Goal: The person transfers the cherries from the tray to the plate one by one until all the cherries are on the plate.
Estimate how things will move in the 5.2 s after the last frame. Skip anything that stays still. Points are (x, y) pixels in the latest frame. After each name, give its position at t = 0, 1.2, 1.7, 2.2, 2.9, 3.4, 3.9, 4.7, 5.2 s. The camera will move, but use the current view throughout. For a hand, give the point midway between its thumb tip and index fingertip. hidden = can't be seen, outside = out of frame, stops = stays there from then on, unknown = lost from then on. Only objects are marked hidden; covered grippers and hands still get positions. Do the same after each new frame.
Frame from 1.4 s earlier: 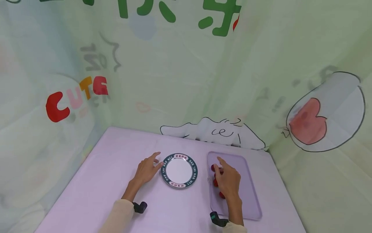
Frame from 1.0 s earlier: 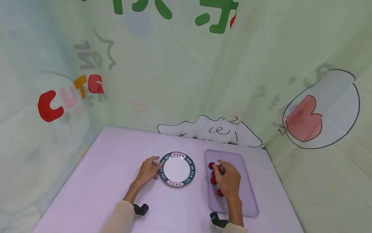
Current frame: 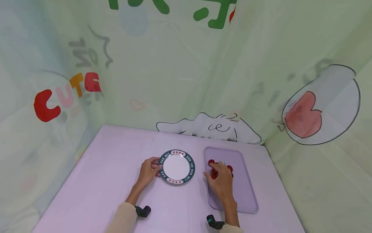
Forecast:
right hand: (216, 169) (213, 172) (213, 171) (219, 168) (228, 166) (231, 167) (232, 166) (231, 165) (227, 163)

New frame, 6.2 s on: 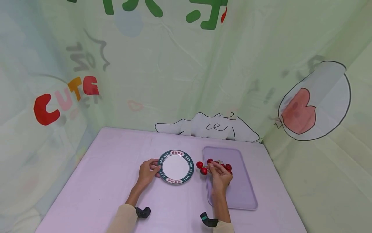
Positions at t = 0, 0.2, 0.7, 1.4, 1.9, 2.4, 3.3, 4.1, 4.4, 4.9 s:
pair of red cherries: (202, 168) (200, 168) (195, 168) (192, 167) (188, 168) (186, 168) stops
right hand: (220, 162) (218, 162) (212, 161) (210, 160) (206, 161) (204, 161) (200, 162) (200, 164) stops

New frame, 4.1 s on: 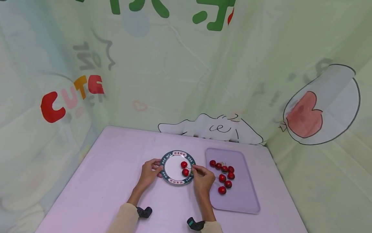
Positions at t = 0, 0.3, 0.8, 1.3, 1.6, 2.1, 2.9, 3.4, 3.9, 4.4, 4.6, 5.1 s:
right hand: (202, 165) (202, 166) (203, 167) (206, 166) (210, 165) (215, 165) (221, 170) (222, 177) (222, 178) (222, 177) (224, 175) (227, 172)

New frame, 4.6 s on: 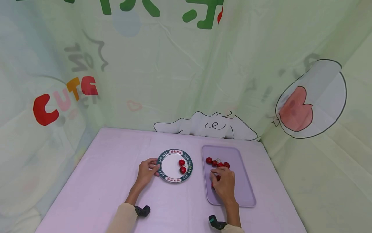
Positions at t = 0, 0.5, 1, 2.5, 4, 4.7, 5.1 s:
pair of red cherries: (215, 183) (214, 179) (211, 174) (200, 170) (181, 170) (177, 170) (177, 170)
right hand: (220, 172) (223, 168) (225, 165) (217, 163) (198, 164) (194, 164) (192, 164)

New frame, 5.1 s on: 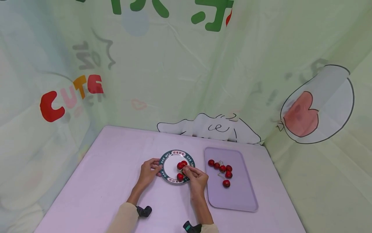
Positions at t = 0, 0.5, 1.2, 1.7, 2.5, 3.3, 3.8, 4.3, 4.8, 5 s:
right hand: (195, 166) (194, 166) (196, 168) (196, 167) (202, 167) (220, 166) (226, 170) (227, 172) stops

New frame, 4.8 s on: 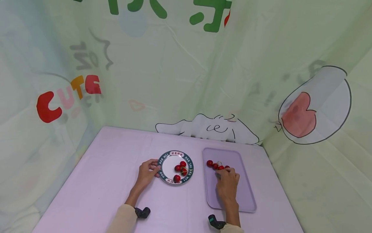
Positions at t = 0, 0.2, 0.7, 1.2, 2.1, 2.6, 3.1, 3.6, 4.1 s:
pair of red cherries: hidden hidden hidden hidden (218, 185) (215, 179) (212, 177) (210, 176) (208, 174)

